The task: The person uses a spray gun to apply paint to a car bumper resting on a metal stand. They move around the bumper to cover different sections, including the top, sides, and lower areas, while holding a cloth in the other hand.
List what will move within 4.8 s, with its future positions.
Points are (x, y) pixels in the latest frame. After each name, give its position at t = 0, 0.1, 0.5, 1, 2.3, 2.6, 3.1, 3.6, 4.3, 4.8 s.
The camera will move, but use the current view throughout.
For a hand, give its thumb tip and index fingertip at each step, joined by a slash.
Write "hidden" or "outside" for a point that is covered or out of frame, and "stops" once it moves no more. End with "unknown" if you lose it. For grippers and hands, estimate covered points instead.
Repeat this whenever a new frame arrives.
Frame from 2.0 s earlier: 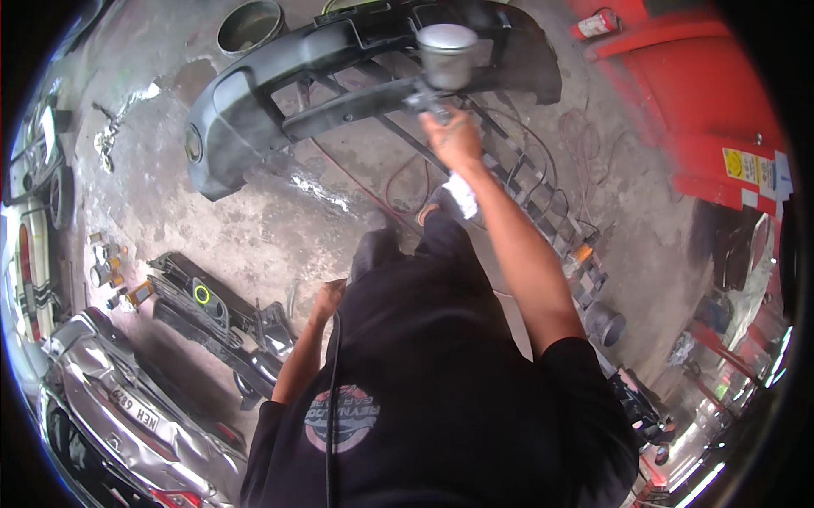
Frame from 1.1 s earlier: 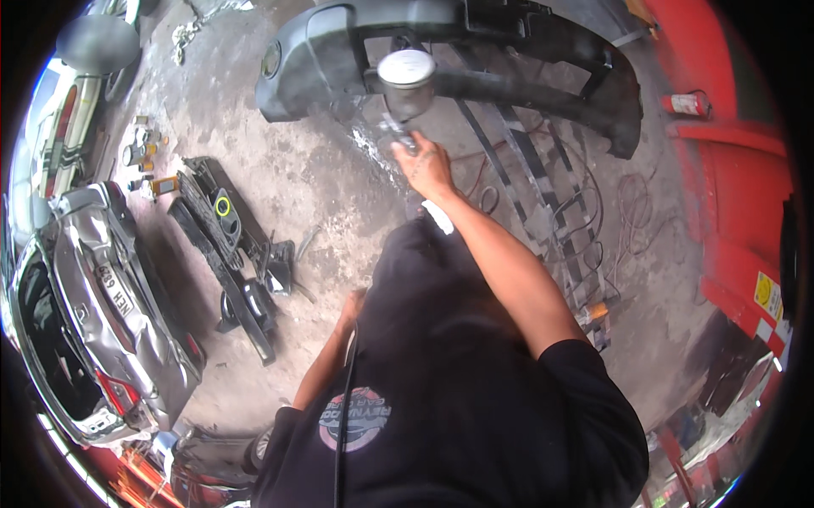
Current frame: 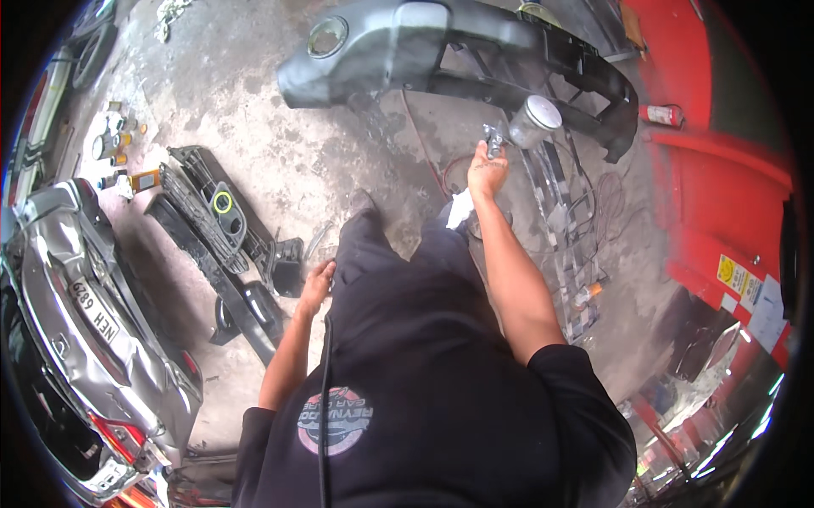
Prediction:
silver paint spray gun with cup: (519, 130) (509, 121) (427, 82) (438, 68) (485, 5) outside (507, 22) (489, 36) (374, 30) (330, 61)
left hand: (334, 262)/(334, 262) (333, 262)/(333, 262) (336, 252)/(337, 248) (328, 231)/(327, 224) (273, 221)/(278, 223) (268, 229)/(271, 230) (267, 225)/(272, 227) (259, 225)/(263, 228) (287, 276)/(294, 277) (275, 282)/(275, 273)
right hand: (482, 141)/(486, 146) (470, 136)/(476, 140) (406, 122)/(415, 122) (413, 107)/(421, 108) (444, 33)/(460, 40) (400, 27)/(418, 33) (467, 42)/(476, 56) (447, 63)/(463, 75) (351, 73)/(365, 68) (309, 103)/(326, 95)

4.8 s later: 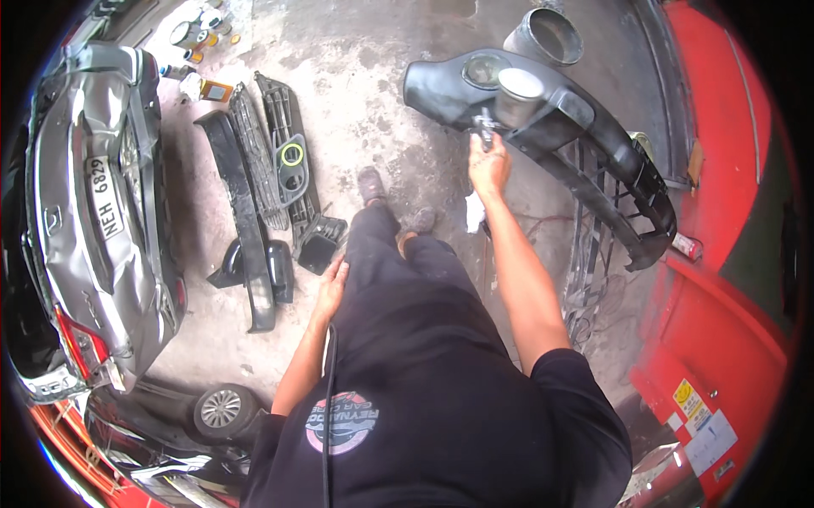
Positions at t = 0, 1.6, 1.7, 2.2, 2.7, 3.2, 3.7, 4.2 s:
silver paint spray gun with cup: (507, 112) (386, 76) (394, 77) (450, 114) (520, 173) (508, 155) (513, 159) (590, 241)
left hand: (346, 266)/(342, 256) (306, 225)/(304, 211) (306, 225)/(305, 211) (312, 231)/(312, 216) (326, 252)/(325, 238) (331, 268)/(330, 255) stops
right hand: (474, 135)/(485, 134) (370, 101)/(381, 102) (375, 103)/(386, 104) (415, 134)/(425, 140) (478, 176)/(481, 184) (479, 176)/(483, 179) (486, 181)/(488, 182) (560, 223)/(556, 228)

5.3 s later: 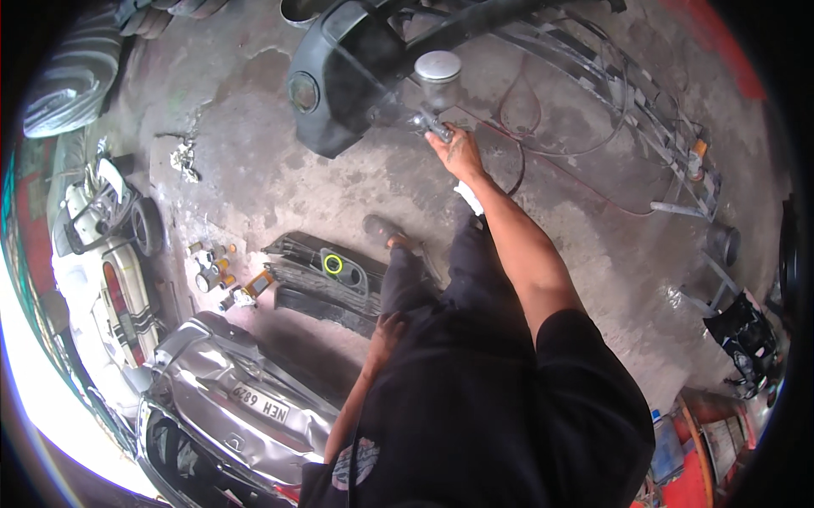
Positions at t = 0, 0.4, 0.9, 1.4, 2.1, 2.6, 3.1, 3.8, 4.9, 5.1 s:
silver paint spray gun with cup: (435, 95) (476, 106) (365, 89) (413, 130) (394, 62) (299, 84) outside outside outside outside
left hand: (402, 328)/(400, 315) (382, 320)/(376, 307) (300, 281)/(302, 272) (273, 283)/(279, 276) (274, 270)/(282, 266) (286, 259)/(293, 256) (315, 258)/(322, 255) (336, 244)/(345, 243) (355, 223)/(371, 216) (362, 202)/(375, 198)
right hand: (432, 131)/(441, 125) (438, 129)/(447, 131) (318, 126)/(333, 124) (379, 141)/(382, 148) (353, 100)/(374, 102) (299, 127)/(317, 119) (373, 27)/(397, 27) outside outside outside

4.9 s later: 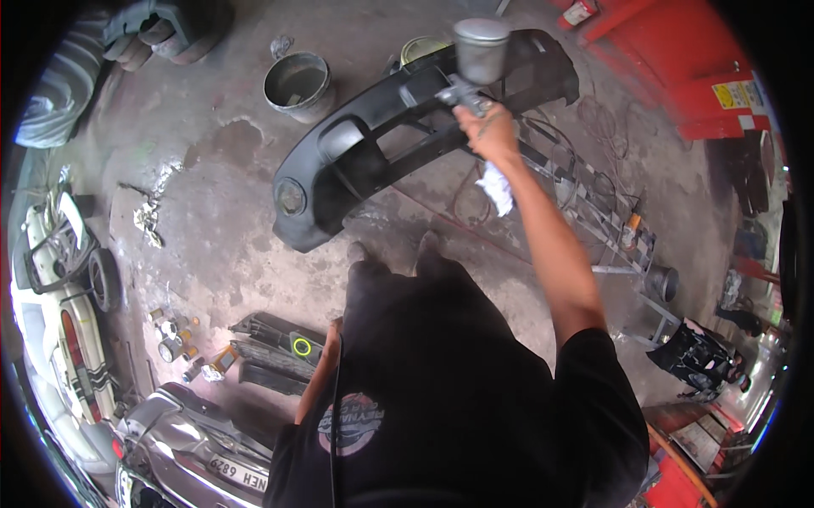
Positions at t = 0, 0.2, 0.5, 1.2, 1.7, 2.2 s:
silver paint spray gun with cup: (476, 71) (435, 75) (518, 38) (523, 63) (513, 32) (477, 36)
left hand: (331, 317)/(345, 310) (340, 301)/(350, 296) (345, 295)/(353, 285) (344, 261)/(346, 258) (344, 258)/(348, 256) (347, 255)/(351, 255)
right hand: (457, 109)/(467, 113) (429, 113)/(437, 121) (494, 68)/(508, 70) (492, 91)/(509, 95) (486, 61)/(503, 69) (454, 61)/(462, 80)

